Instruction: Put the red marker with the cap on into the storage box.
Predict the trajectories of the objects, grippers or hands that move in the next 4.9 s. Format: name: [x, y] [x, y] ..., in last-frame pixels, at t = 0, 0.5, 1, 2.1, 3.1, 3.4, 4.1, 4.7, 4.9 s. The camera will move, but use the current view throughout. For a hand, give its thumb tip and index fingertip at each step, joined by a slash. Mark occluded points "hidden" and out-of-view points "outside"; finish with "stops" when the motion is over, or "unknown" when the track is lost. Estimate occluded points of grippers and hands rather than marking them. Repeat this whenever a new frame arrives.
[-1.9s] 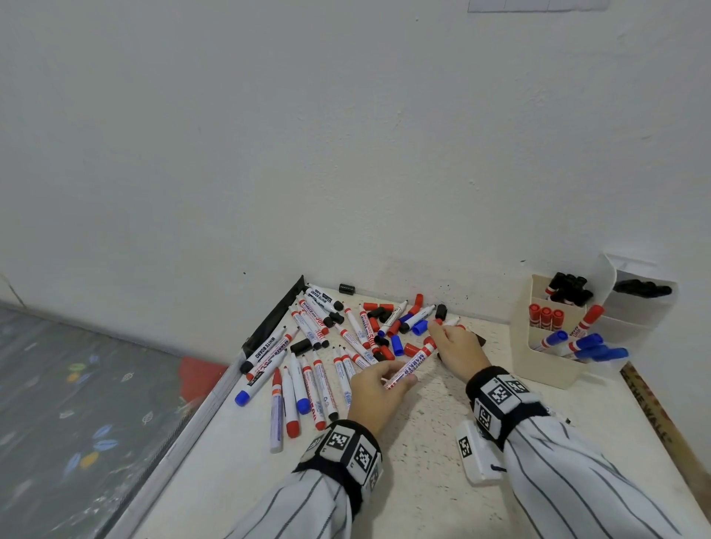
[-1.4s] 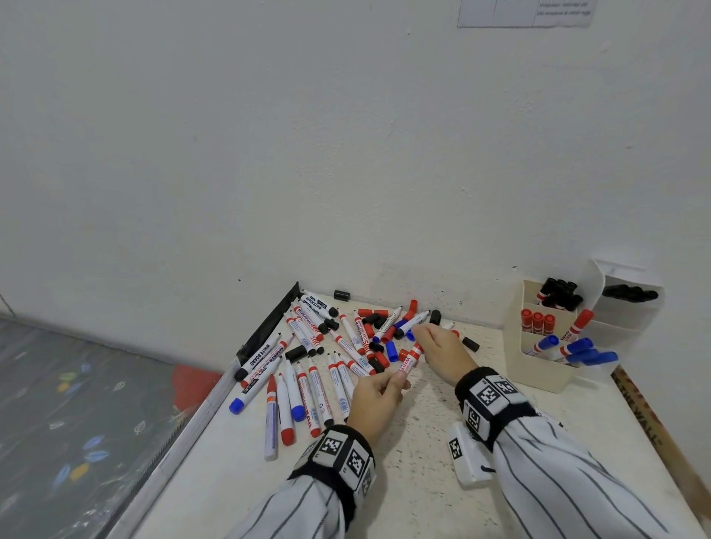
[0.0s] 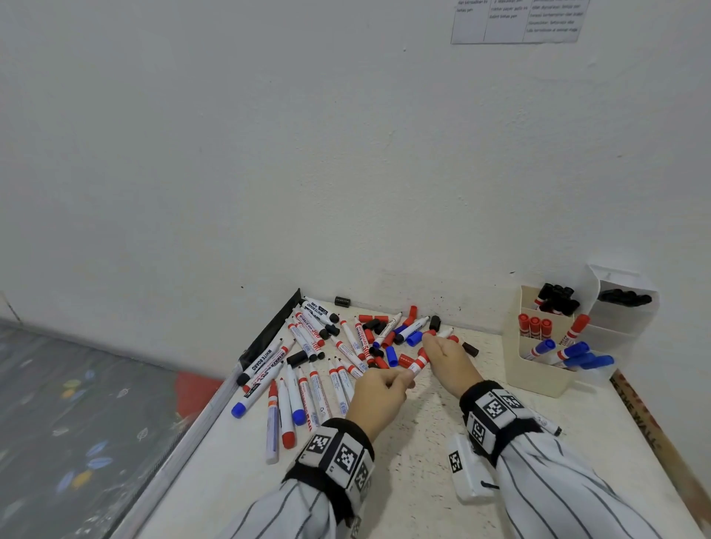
red whiteboard marker: [417, 365] [413, 364] [527, 289] [547, 322] [561, 330] stops
black whiteboard marker: hidden hidden hidden [354, 396] [345, 376] [350, 372] [386, 375] [398, 380] [416, 380]
black marker cap: hidden hidden hidden hidden [381, 375] [395, 363] [417, 354] [420, 364] [432, 367]
left hand: [409, 365]/[416, 385] [408, 363]/[417, 384] [353, 383]/[334, 373] [354, 363]/[339, 358] [354, 364]/[344, 361] [356, 372]/[352, 361] [381, 385]/[385, 369] [388, 383]/[400, 366] [418, 383]/[414, 373]
right hand: [423, 335]/[423, 359] [412, 337]/[415, 356] [532, 269]/[534, 263] [548, 331]/[558, 326] [380, 383]/[381, 361] [390, 372]/[389, 356] [411, 352]/[412, 342] [420, 364]/[415, 360] [423, 348]/[438, 376]

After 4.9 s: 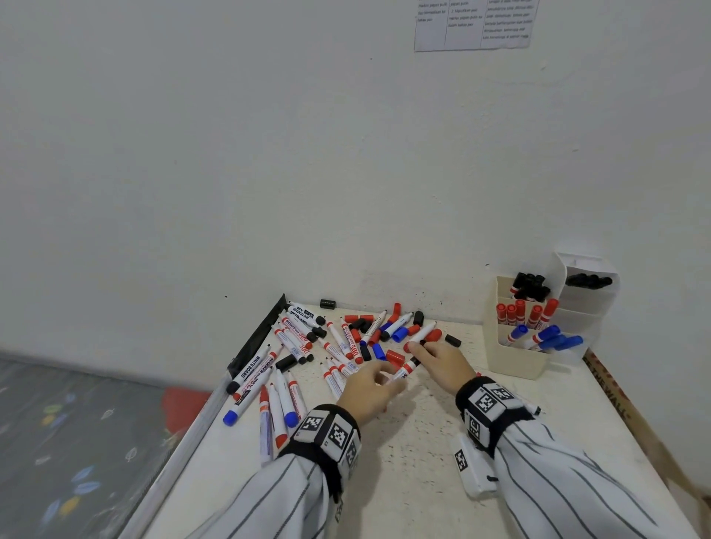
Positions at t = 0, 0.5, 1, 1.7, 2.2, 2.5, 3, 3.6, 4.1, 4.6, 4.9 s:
black whiteboard marker: [401, 372] [412, 365] [418, 362] [520, 275] [502, 295] stops
black marker cap: [416, 359] [423, 358] [427, 347] [532, 254] [513, 275] [502, 286] stops
red whiteboard marker: [370, 374] [370, 374] [370, 374] [370, 374] [370, 374] [370, 374] [359, 353] [372, 336] [387, 345] [398, 339] [407, 336]
red marker cap: hidden hidden hidden [396, 368] [396, 368] [396, 368] [400, 373] [404, 331] [406, 344] [412, 344] [414, 345]
left hand: [404, 376]/[400, 366] [412, 359]/[411, 378] [409, 353]/[412, 377] [369, 370]/[358, 362] [374, 374]/[364, 375] [381, 373]/[367, 371] [370, 350]/[370, 343] [373, 356]/[376, 341] [381, 362]/[392, 352] [404, 356]/[403, 348] [404, 350]/[412, 365]
right hand: [407, 342]/[422, 367] [420, 337]/[425, 362] [427, 333]/[427, 345] [529, 256]/[532, 252] [508, 290]/[502, 294] [457, 288]/[450, 289] [398, 379]/[396, 372] [405, 332]/[396, 326] [407, 346]/[395, 338] [410, 324]/[420, 350] [412, 327]/[417, 350]

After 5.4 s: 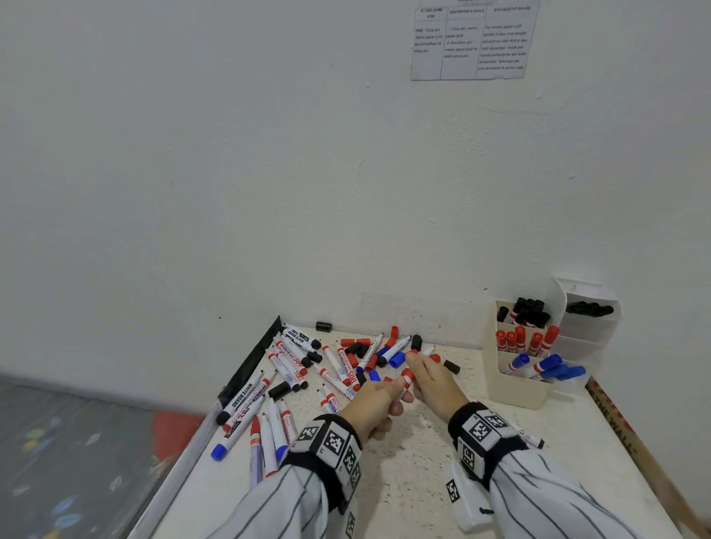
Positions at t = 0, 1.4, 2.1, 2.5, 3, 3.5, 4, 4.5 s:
red whiteboard marker: [404, 381] [415, 371] [533, 308] [507, 331] [502, 338] hidden hidden hidden
red marker cap: [409, 372] [443, 344] [553, 288] [510, 324] [502, 334] hidden hidden hidden
black whiteboard marker: hidden [345, 403] [385, 399] [380, 400] [374, 399] [372, 396] [379, 396] [397, 397]
black marker cap: [420, 373] [420, 373] [420, 373] [420, 373] [420, 373] [420, 373] [420, 375] [431, 363]
left hand: [402, 374]/[412, 398] [349, 395]/[340, 400] [385, 397]/[380, 393] [382, 401]/[377, 396] [376, 398]/[371, 395] [375, 396]/[369, 391] [380, 403]/[375, 393] [394, 408]/[391, 397]
right hand: [407, 353]/[410, 378] [434, 339]/[432, 345] [548, 287]/[545, 288] [513, 319]/[510, 320] [508, 334]/[493, 327] [435, 358]/[426, 351] [421, 382]/[414, 362] [430, 366]/[425, 353]

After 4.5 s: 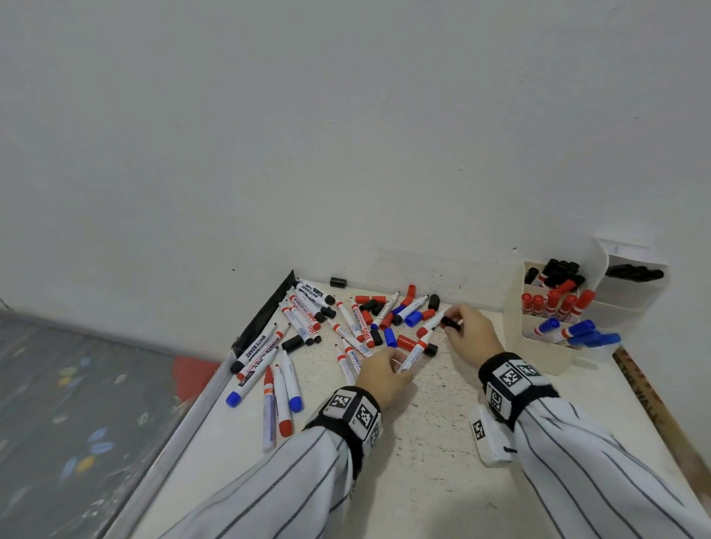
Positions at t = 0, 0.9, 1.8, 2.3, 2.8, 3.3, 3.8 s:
black whiteboard marker: [412, 356] [428, 375] [437, 378] [445, 376] [445, 371] [461, 379] [568, 265]
black marker cap: [450, 323] [456, 359] [461, 366] [461, 365] [466, 353] [479, 363] [618, 237]
black whiteboard marker: [554, 402] [554, 402] [554, 402] [554, 402] [554, 402] [554, 402] [547, 389]
left hand: [409, 367]/[406, 356] [416, 380]/[420, 370] [435, 381]/[437, 375] [438, 376]/[443, 401] [435, 370]/[440, 390] [453, 389]/[461, 393] [498, 384]/[494, 358]
right hand: [448, 326]/[444, 314] [454, 364]/[444, 352] [462, 342]/[466, 372] [458, 342]/[463, 367] [448, 340]/[459, 368] [471, 345]/[475, 363] [594, 232]/[595, 233]

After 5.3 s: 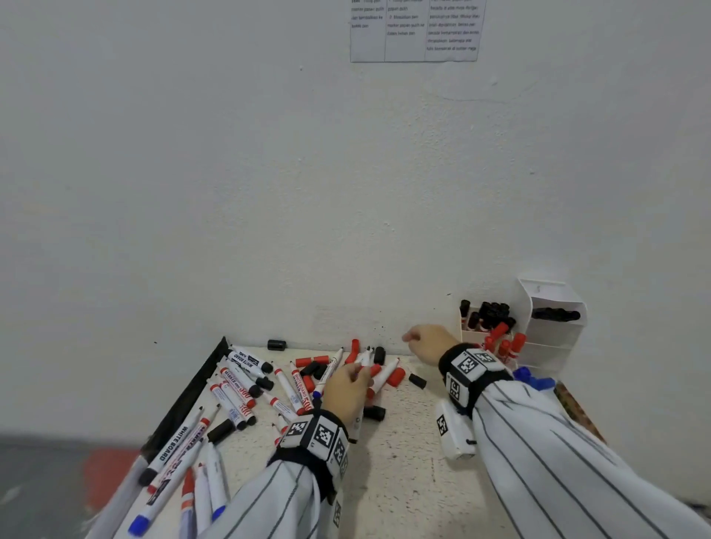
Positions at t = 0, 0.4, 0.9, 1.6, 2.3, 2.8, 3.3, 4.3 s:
black whiteboard marker: [361, 395] [341, 417] [352, 399] [358, 427] [358, 419] [445, 307] [480, 300] hidden
black marker cap: [417, 380] [413, 389] [383, 364] [383, 377] [382, 375] [458, 273] [495, 278] hidden
left hand: [366, 362]/[373, 369] [359, 392]/[350, 378] [361, 396]/[356, 385] [375, 391]/[380, 398] [377, 374]/[386, 395] [305, 396]/[311, 381] [297, 404]/[302, 394] [293, 395]/[293, 391]
right hand: [414, 340]/[404, 336] [416, 394]/[406, 388] [380, 369]/[375, 359] [376, 354]/[388, 384] [375, 352]/[376, 375] [449, 272]/[448, 269] [489, 280]/[488, 276] [449, 307]/[446, 300]

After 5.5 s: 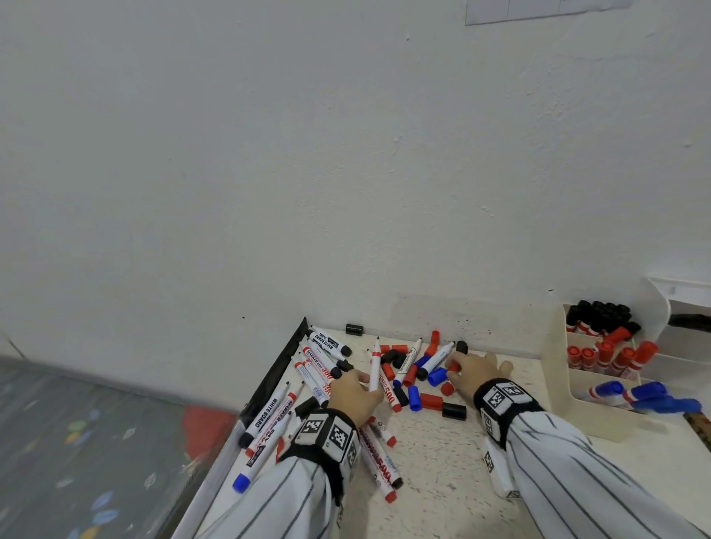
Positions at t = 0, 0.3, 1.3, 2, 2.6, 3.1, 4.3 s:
red whiteboard marker: [374, 367] [386, 367] [454, 381] [484, 389] [576, 309] [587, 332] hidden
red marker cap: [453, 367] [466, 344] [479, 369] [504, 375] [612, 269] [594, 318] hidden
red whiteboard marker: [450, 386] [450, 386] [450, 386] [463, 381] [474, 376] [473, 374] [452, 349]
left hand: [380, 387]/[370, 375] [390, 390]/[380, 374] [430, 382]/[441, 373] [479, 384]/[486, 412] [471, 390]/[465, 403] [468, 386]/[455, 384] [436, 361]/[438, 366]
right hand: [451, 367]/[449, 363] [462, 348]/[459, 332] [472, 349]/[482, 373] [500, 346]/[508, 377] [593, 265]/[590, 271] [589, 320]/[576, 315] [588, 338]/[589, 323]

